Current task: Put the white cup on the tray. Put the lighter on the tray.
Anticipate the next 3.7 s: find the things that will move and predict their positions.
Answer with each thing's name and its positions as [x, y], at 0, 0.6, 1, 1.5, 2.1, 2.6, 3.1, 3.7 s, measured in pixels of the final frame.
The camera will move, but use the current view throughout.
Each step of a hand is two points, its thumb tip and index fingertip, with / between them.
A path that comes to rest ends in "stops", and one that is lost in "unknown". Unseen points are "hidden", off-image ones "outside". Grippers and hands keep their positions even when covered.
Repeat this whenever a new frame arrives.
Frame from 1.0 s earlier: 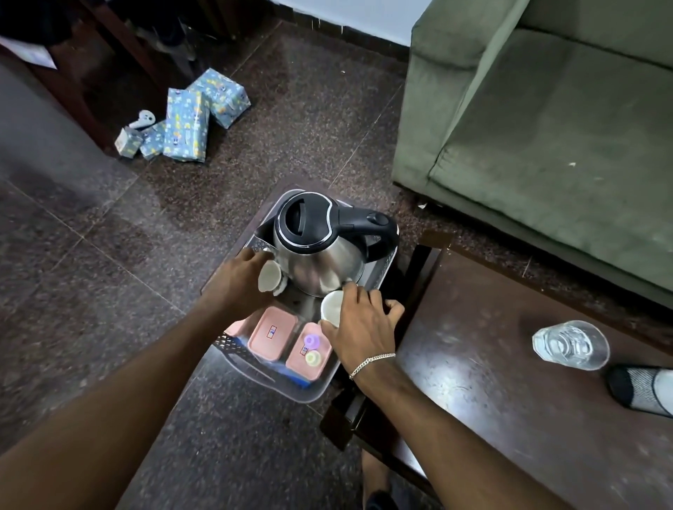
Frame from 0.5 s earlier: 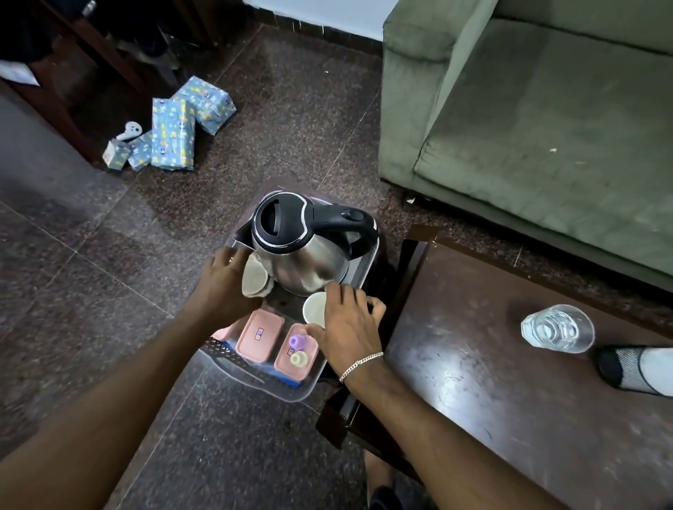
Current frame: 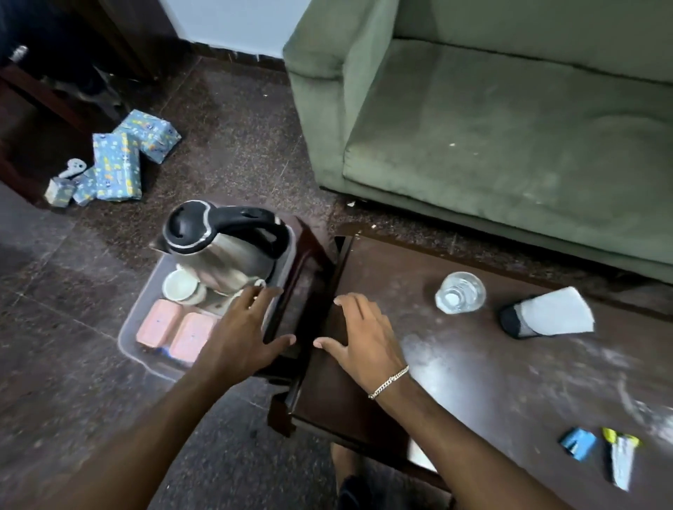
small blue lighter: [577, 443] [617, 455] [637, 461] [625, 452] [468, 367] [211, 326] [123, 323] [124, 316]
yellow-tipped metal clippers: [620, 456] [620, 456] [626, 452] [613, 442] [486, 367] [292, 319] [193, 316] [188, 327]
left hand: [295, 339]/[280, 291] [528, 425]/[526, 369] [598, 464]/[588, 421] [590, 449]/[579, 425] [444, 367]/[436, 351] [236, 332]/[222, 317] [163, 331]/[151, 316] [159, 324]/[149, 314]
right hand: [316, 340]/[335, 302] [556, 429]/[577, 411] [624, 469]/[639, 446] [618, 458]/[621, 435] [482, 373]/[490, 348] [280, 324]/[283, 297] [182, 325]/[190, 310] [175, 333]/[190, 310]

